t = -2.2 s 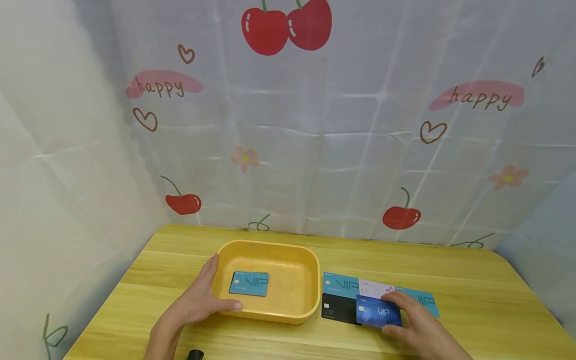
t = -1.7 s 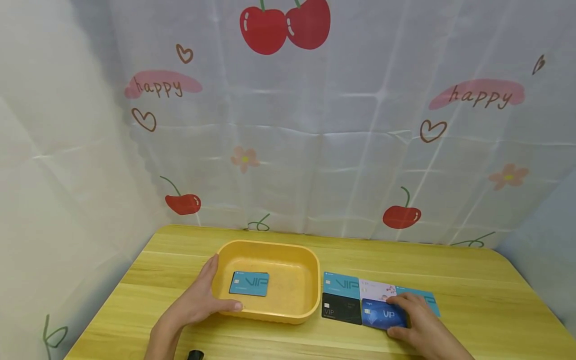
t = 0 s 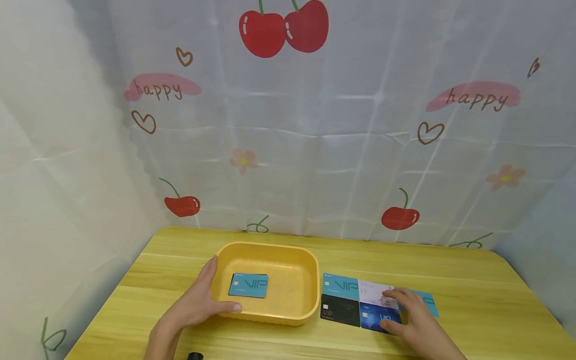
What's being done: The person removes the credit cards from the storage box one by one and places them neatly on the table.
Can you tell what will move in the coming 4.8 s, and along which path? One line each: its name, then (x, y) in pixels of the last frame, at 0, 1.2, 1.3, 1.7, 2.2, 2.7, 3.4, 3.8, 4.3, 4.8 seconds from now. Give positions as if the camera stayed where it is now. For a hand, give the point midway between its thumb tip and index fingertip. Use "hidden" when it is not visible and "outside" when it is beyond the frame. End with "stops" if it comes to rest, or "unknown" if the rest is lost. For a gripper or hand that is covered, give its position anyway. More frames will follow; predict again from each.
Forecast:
right hand: (380, 307) (358, 294) (353, 294) (337, 291) (325, 291) (316, 292) (303, 298) (292, 291) (278, 282) (264, 281)

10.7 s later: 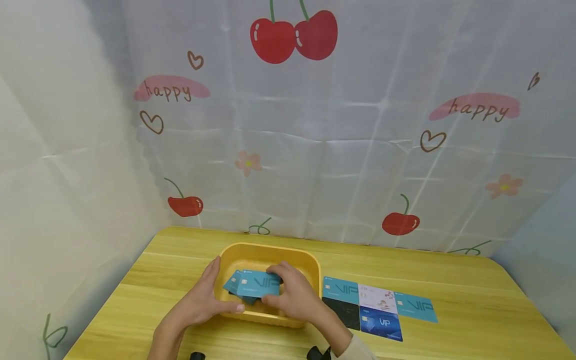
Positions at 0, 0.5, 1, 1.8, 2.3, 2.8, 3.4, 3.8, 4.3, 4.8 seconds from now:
teal VIP card: (258, 284) (267, 296) (284, 301) (311, 307) (332, 312) (353, 321) (381, 327) (391, 330) (410, 334) (422, 333)
right hand: (265, 286) (273, 298) (288, 302) (314, 307) (334, 312) (357, 323) (384, 330) (395, 331) (414, 334) (424, 335)

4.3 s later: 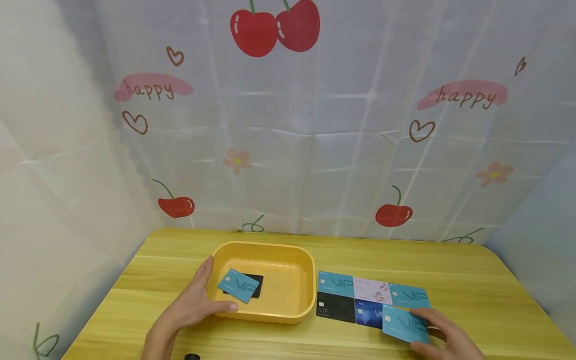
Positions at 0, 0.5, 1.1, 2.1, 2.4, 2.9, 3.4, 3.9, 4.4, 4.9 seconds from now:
teal VIP card: (405, 325) (416, 323) (419, 325) (416, 322) (416, 322) (416, 322) stops
right hand: (408, 325) (419, 325) (423, 327) (422, 323) (424, 321) (425, 326) (428, 325) (430, 328) (428, 323) (424, 317)

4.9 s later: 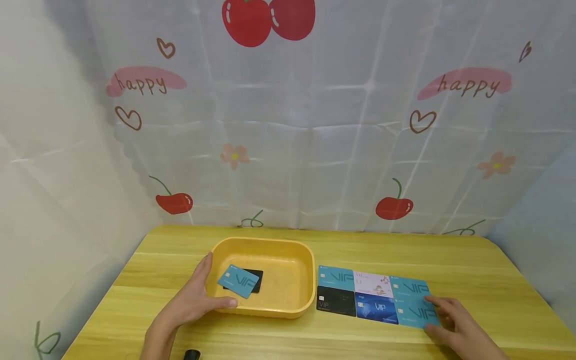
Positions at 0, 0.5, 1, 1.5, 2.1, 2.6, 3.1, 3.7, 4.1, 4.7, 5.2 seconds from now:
right hand: (425, 310) (412, 293) (372, 278) (320, 279) (272, 279) (248, 279) (240, 284) (245, 281) (244, 281) (243, 277) (240, 275)

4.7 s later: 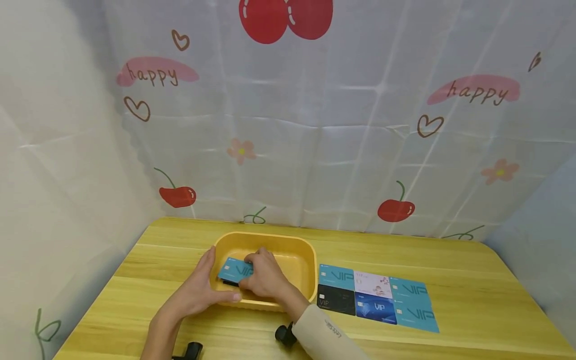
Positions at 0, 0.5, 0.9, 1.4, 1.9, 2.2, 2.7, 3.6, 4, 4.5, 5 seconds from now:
teal VIP card: (238, 270) (238, 266) (250, 269) (253, 272) (257, 270) (265, 274) (280, 285) (306, 302) (318, 311) (340, 320) (340, 326)
right hand: (245, 273) (243, 270) (255, 271) (258, 274) (262, 272) (270, 277) (284, 288) (309, 305) (319, 314) (340, 323) (341, 331)

